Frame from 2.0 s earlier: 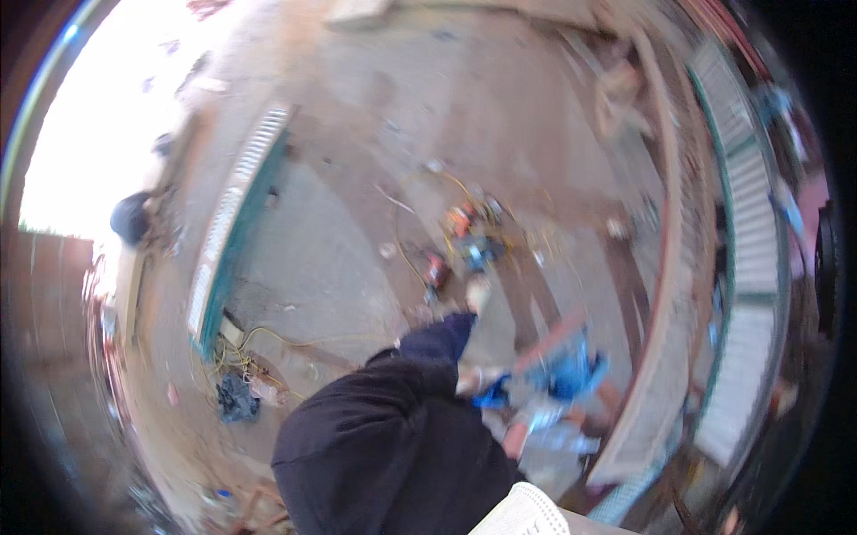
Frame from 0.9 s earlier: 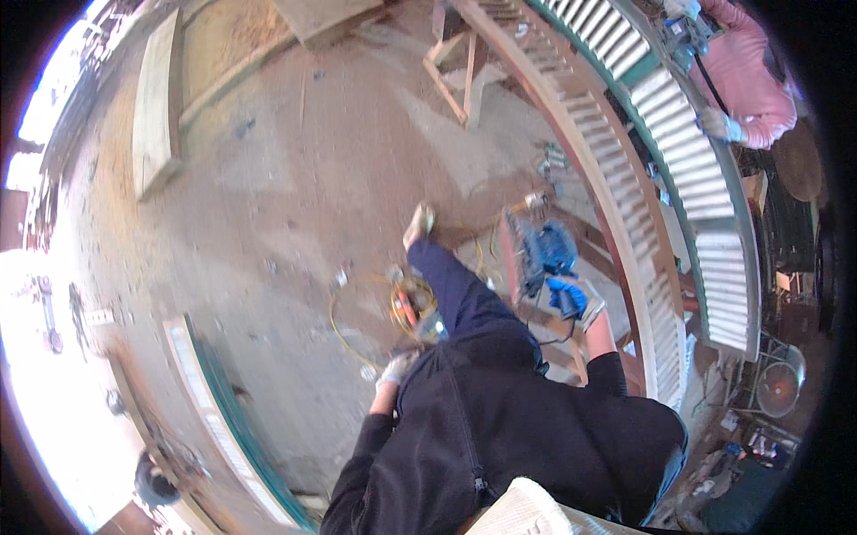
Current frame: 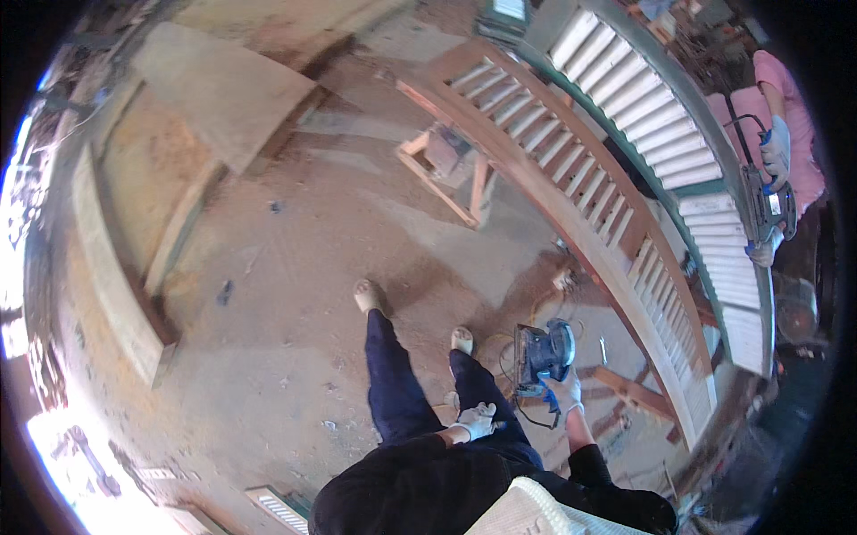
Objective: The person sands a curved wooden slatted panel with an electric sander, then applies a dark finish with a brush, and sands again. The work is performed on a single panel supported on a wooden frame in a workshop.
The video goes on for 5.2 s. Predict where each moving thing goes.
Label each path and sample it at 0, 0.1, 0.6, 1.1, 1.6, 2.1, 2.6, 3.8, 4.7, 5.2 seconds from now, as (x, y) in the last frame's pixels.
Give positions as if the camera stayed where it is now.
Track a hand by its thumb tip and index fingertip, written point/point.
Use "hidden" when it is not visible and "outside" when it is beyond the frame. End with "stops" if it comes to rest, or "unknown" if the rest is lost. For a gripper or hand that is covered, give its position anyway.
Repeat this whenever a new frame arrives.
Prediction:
blue electric sander: (542, 353) (537, 354) (523, 319) (518, 311) (572, 319) (588, 283) (465, 170) (397, 129) (391, 127) (428, 138)
left hand: (497, 420)/(484, 416) (489, 434)/(480, 432) (517, 177)/(524, 170) (520, 147)/(534, 141) (531, 156)/(539, 152) (508, 190)/(519, 175) (459, 213)/(426, 148) (391, 147)/(368, 114) (386, 141)/(368, 103) (420, 167)/(395, 118)
right hand: (542, 375)/(557, 361) (536, 381)/(552, 372) (493, 335)/(505, 336) (493, 323)/(522, 327) (541, 339)/(551, 341) (553, 297)/(583, 307) (480, 216)/(499, 207) (422, 173)/(432, 133) (416, 168)/(433, 132) (459, 188)/(468, 144)

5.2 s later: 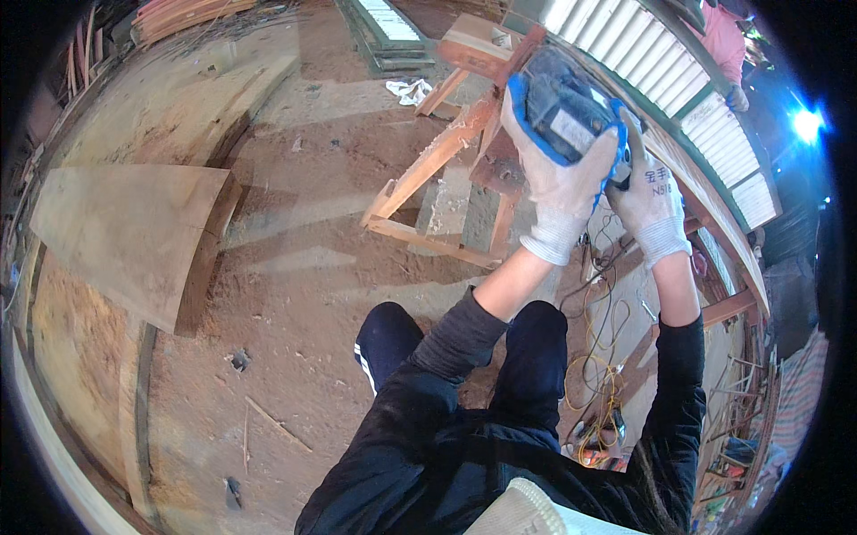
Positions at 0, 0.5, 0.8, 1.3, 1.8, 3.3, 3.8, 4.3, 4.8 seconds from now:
blue electric sander: (562, 107) (543, 94) (657, 181) (608, 155) (708, 238) (657, 179) (691, 238) (630, 157) (574, 125)
left hand: (603, 140)/(501, 86) (563, 103)/(466, 66) (685, 236)/(651, 171) (574, 105)/(535, 53) (397, 30)/(409, 26) (370, 31)/(396, 23) (373, 33)/(392, 42) (652, 235)/(597, 136) (612, 162)/(506, 116)
right hand: (603, 176)/(616, 103) (575, 152)/(576, 78) (653, 237)/(675, 198) (600, 206)/(636, 171) (680, 259)/(690, 254) (629, 222)/(665, 196) (663, 261)/(673, 256) (620, 217)/(638, 187) (605, 181)/(620, 112)

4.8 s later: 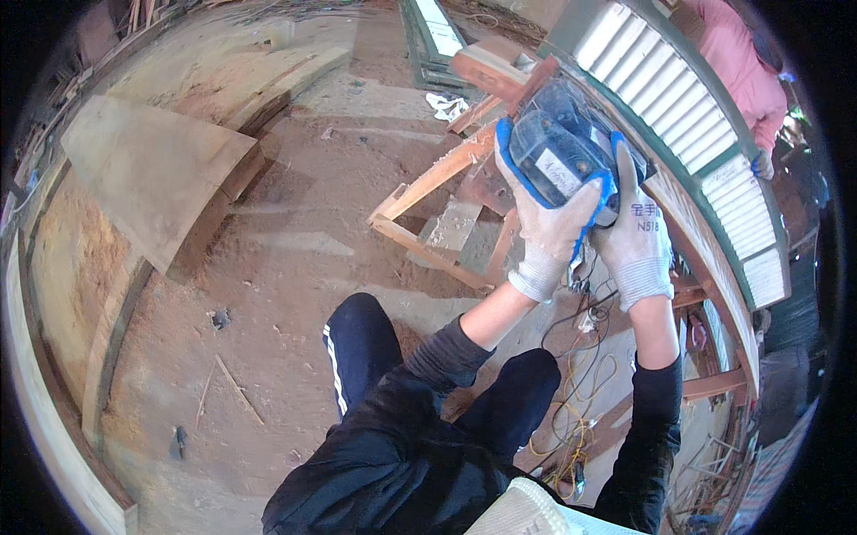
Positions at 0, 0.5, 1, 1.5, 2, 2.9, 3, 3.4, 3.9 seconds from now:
blue electric sander: (565, 140) (533, 123) (502, 123) (589, 128) (706, 295) (728, 320) (723, 316) (702, 276) (704, 275)
left hand: (594, 178)/(497, 122) (559, 148)/(465, 108) (516, 137)/(441, 108) (616, 169)/(558, 78) (458, 31)/(447, 32) (415, 29)/(419, 30) (418, 37)/(422, 37) (408, 29)/(416, 28) (612, 141)/(621, 108)
right hand: (593, 205)/(619, 136) (571, 186)/(594, 115) (541, 190)/(567, 120) (563, 193)/(617, 161) (684, 307)/(693, 307) (710, 320)/(709, 318) (705, 322)/(705, 320) (681, 298)/(697, 297) (680, 295)/(696, 294)

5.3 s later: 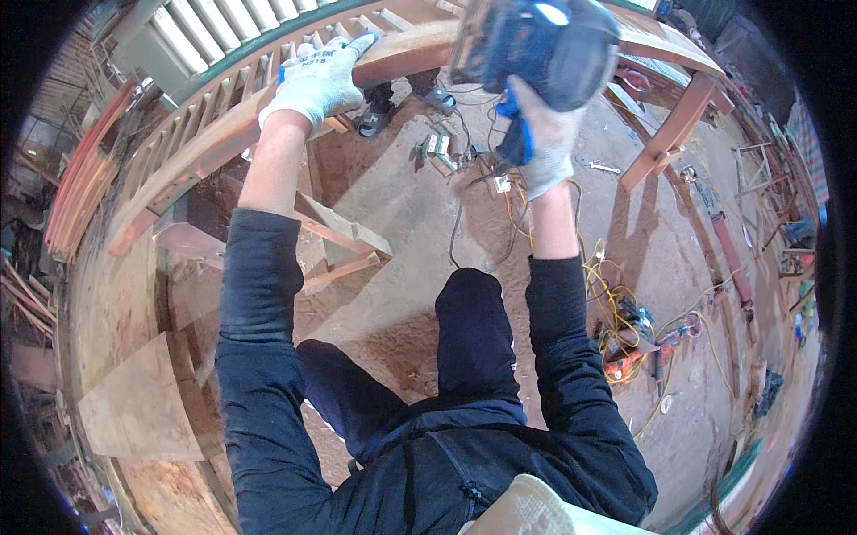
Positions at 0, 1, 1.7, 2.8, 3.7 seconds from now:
blue electric sander: (536, 47) (526, 74) (501, 93) (556, 123) (597, 71)
left hand: (340, 87)/(368, 34) (339, 89)/(365, 34) (338, 94)/(360, 38) (419, 49)/(375, 26) (258, 153)/(271, 86)
right hand: (514, 79)/(530, 65) (501, 118)/(518, 102) (482, 143)/(504, 124) (533, 169)/(547, 152) (585, 93)/(580, 88)

